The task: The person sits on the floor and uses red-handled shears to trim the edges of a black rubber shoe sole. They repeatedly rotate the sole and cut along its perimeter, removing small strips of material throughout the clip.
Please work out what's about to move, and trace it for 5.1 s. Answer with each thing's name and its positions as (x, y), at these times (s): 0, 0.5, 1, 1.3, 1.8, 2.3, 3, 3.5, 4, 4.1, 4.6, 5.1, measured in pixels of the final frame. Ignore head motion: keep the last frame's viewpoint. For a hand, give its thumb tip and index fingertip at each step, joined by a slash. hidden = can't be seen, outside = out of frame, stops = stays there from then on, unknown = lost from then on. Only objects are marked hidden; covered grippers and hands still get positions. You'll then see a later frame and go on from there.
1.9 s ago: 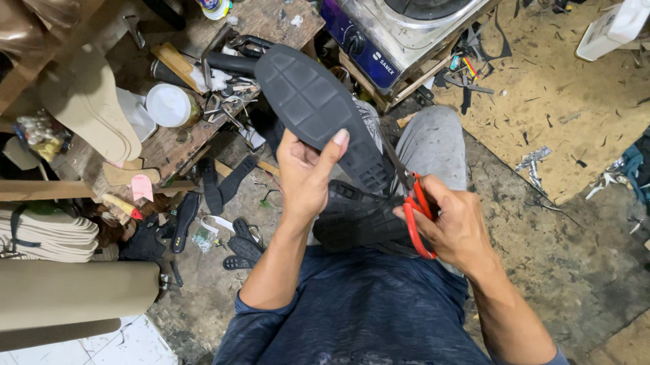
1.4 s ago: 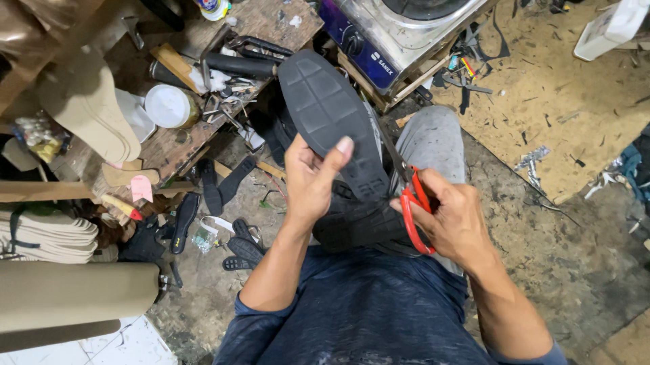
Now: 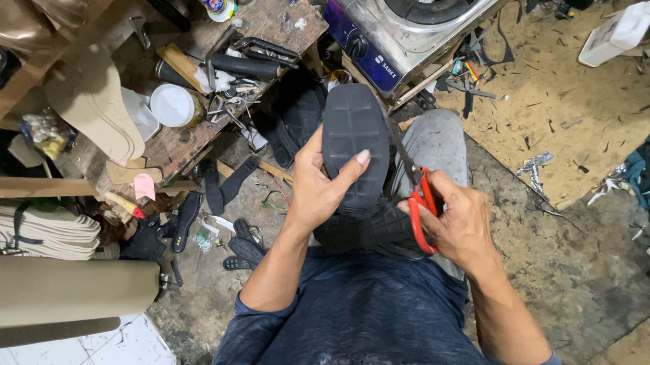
red-handled shears: (414, 176) (440, 160) (449, 153) (476, 163) (490, 167) (507, 175) (413, 200) (401, 190) stops
black rubber shoe sole: (355, 147) (353, 127) (340, 117) (296, 134) (295, 126) (295, 126) hidden hidden hidden hidden hidden hidden
black rubber shoe sole: (366, 229) (366, 229) (366, 229) (366, 229) (366, 229) (375, 222) (330, 130) (345, 157) (344, 157) (349, 160) (358, 167) (348, 158)
left hand: (365, 155)/(360, 127) (336, 128)/(327, 99) (348, 146)/(347, 96) (292, 145)/(304, 133) (298, 143)/(276, 128) (390, 234)/(393, 209) (336, 143)/(320, 103) (348, 155)/(338, 123) (348, 158)/(339, 126) (352, 162)/(346, 130) (358, 169)/(354, 133) (343, 154)/(337, 128)
right hand: (403, 203)/(427, 191) (408, 198)/(402, 182) (433, 179)/(419, 173) (457, 180)/(449, 174) (470, 182)/(462, 178) (481, 186)/(475, 182) (404, 222)/(412, 210) (392, 211)/(409, 194) (396, 211)/(413, 195) (395, 210)/(409, 192) (395, 211)/(408, 195) (391, 214)/(417, 200)

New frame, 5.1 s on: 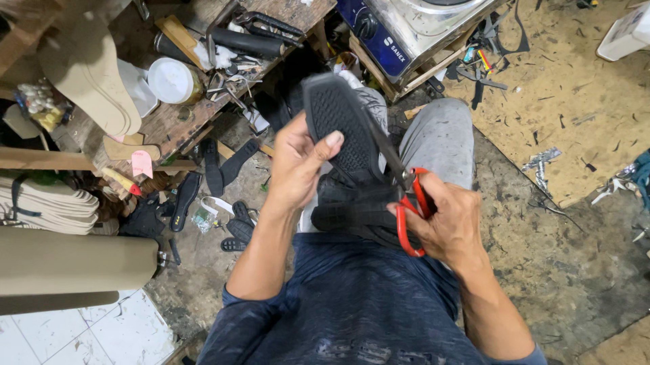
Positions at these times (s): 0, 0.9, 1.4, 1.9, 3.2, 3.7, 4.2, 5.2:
red-handled shears: (402, 180) (404, 182) (403, 178) (419, 170) (429, 182) (432, 178) (435, 164) (395, 172)
black rubber shoe sole: (347, 142) (353, 158) (358, 165) (346, 170) (338, 164) (337, 165) (294, 76) (306, 94)
left hand: (345, 139)/(340, 112) (348, 149)/(341, 110) (352, 156)/(348, 118) (338, 142)/(343, 108) (333, 163)/(347, 136) (331, 165)/(344, 144) (340, 130)/(319, 88) (342, 137)/(310, 95)
right hand: (390, 204)/(418, 191) (391, 206)/(417, 193) (387, 202)/(416, 188) (407, 195)/(425, 193) (428, 213)/(453, 187) (432, 207)/(457, 184) (421, 190)/(427, 182) (380, 198)/(410, 179)

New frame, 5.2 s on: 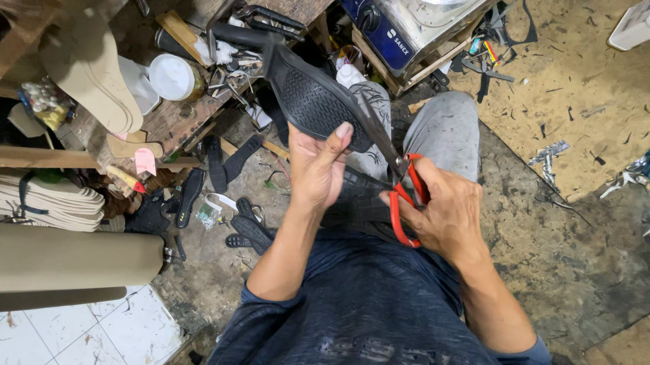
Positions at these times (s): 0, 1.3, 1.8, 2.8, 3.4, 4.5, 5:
red-handled shears: (398, 167) (396, 171) (412, 169) (395, 173) (392, 182) (389, 180) (388, 178)
black rubber shoe sole: (307, 89) (321, 101) (320, 99) (310, 95) (303, 97) (319, 112) (334, 133)
left hand: (344, 132)/(311, 91) (351, 146)/(326, 98) (342, 142)/(317, 81) (338, 131)/(308, 80) (322, 122)/(305, 86) (328, 131)/(308, 98) (334, 133)/(311, 93)
right hand: (383, 195)/(413, 175) (385, 198)/(410, 184) (400, 195)/(418, 196) (383, 201)/(416, 189) (382, 209)/(409, 194) (381, 208)/(409, 195) (377, 205)/(406, 191)

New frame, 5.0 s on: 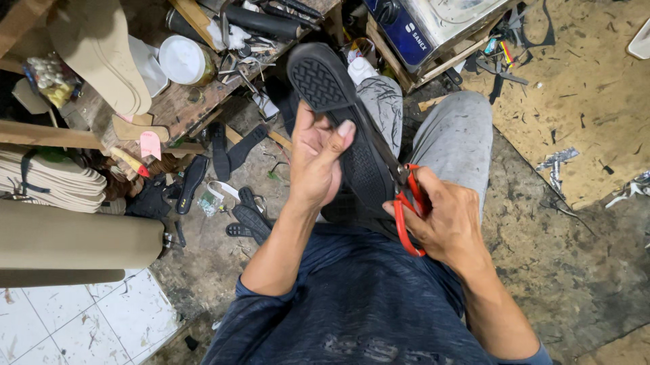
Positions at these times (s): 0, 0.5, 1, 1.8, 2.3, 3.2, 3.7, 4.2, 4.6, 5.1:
red-handled shears: (399, 175) (399, 177) (401, 180) (407, 182) (404, 168) (406, 179) (416, 184) (429, 178) (427, 174) (414, 176)
black rubber shoe sole: (347, 127) (353, 136) (351, 147) (350, 141) (365, 153) (343, 141) (330, 140) (325, 136) (336, 138) (266, 76)
left hand: (348, 127)/(326, 84) (355, 133)/(337, 90) (352, 136)/(337, 93) (332, 119)/(326, 98) (359, 143)/(354, 120) (342, 149)/(352, 114) (323, 148)/(339, 117) (328, 147)/(331, 132) (333, 138)/(328, 119) (319, 114)/(298, 82)
right hand: (387, 203)/(417, 190) (386, 205)/(415, 191) (393, 205)/(413, 193) (396, 210)/(420, 195) (384, 196)/(415, 174) (398, 211)/(428, 192) (415, 212)/(440, 193) (414, 205)/(443, 186) (414, 201)/(441, 182) (401, 203)/(424, 188)

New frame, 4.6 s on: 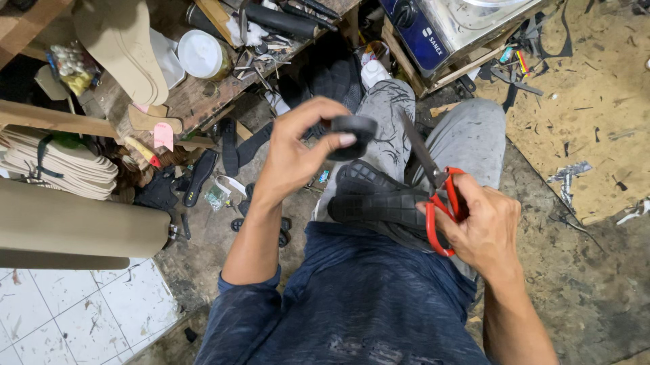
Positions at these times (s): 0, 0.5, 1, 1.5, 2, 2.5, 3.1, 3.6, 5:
red-handled shears: (437, 178) (423, 180) (407, 162) (407, 173) (406, 177) (409, 178) (423, 175) (425, 174) (417, 175)
black rubber shoe sole: (348, 137) (283, 72) (320, 99) (311, 75) (310, 73) (313, 73) (302, 86) (299, 133) (327, 168)
left hand: (346, 137)/(341, 118) (333, 112)/(313, 80) (355, 131)/(347, 97) (350, 126)/(331, 81) (345, 129)/(329, 81) (350, 131)/(328, 68) (333, 128)/(327, 105) (353, 132)/(317, 114) (372, 146)/(328, 131)
right hand: (422, 205)/(451, 187) (408, 206)/(433, 193) (385, 190)/(423, 166) (388, 202)/(421, 179) (390, 206)/(424, 189) (396, 209)/(428, 193) (412, 198)/(437, 195) (409, 196)/(436, 195) (400, 202)/(437, 193)

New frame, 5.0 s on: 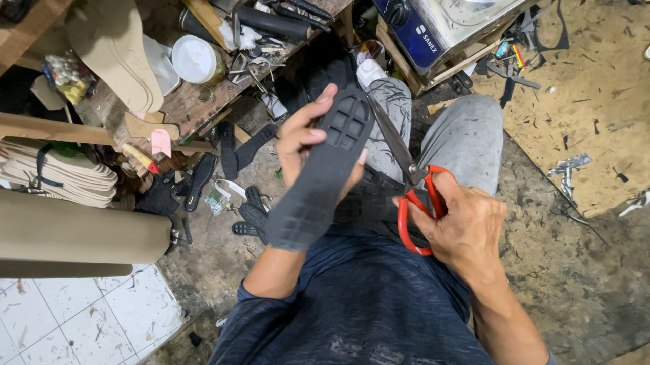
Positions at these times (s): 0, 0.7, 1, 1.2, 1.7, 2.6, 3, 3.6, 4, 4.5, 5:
black rubber shoe sole: (323, 170) (297, 163) (292, 157) (289, 149) (284, 141) (288, 127) (288, 126) (286, 124) (283, 120) (299, 106) (307, 114)
left hand: (368, 147)/(322, 133) (351, 159)/(313, 119) (342, 162)/(305, 108) (338, 160)/(297, 98) (328, 154)/(293, 83) (323, 141)/(316, 101) (321, 137)/(317, 106) (325, 133)/(307, 99) (324, 133)/(303, 99) (335, 144)/(313, 89) (335, 148)/(318, 90)
right hand: (398, 201)/(435, 192) (406, 201)/(442, 193) (404, 203)/(442, 190) (404, 204)/(441, 193) (410, 207)/(442, 191) (406, 200)/(440, 188) (407, 202)/(438, 188) (414, 203)/(443, 188) (416, 197)/(445, 187) (412, 204)/(437, 181) (406, 210)/(430, 190)

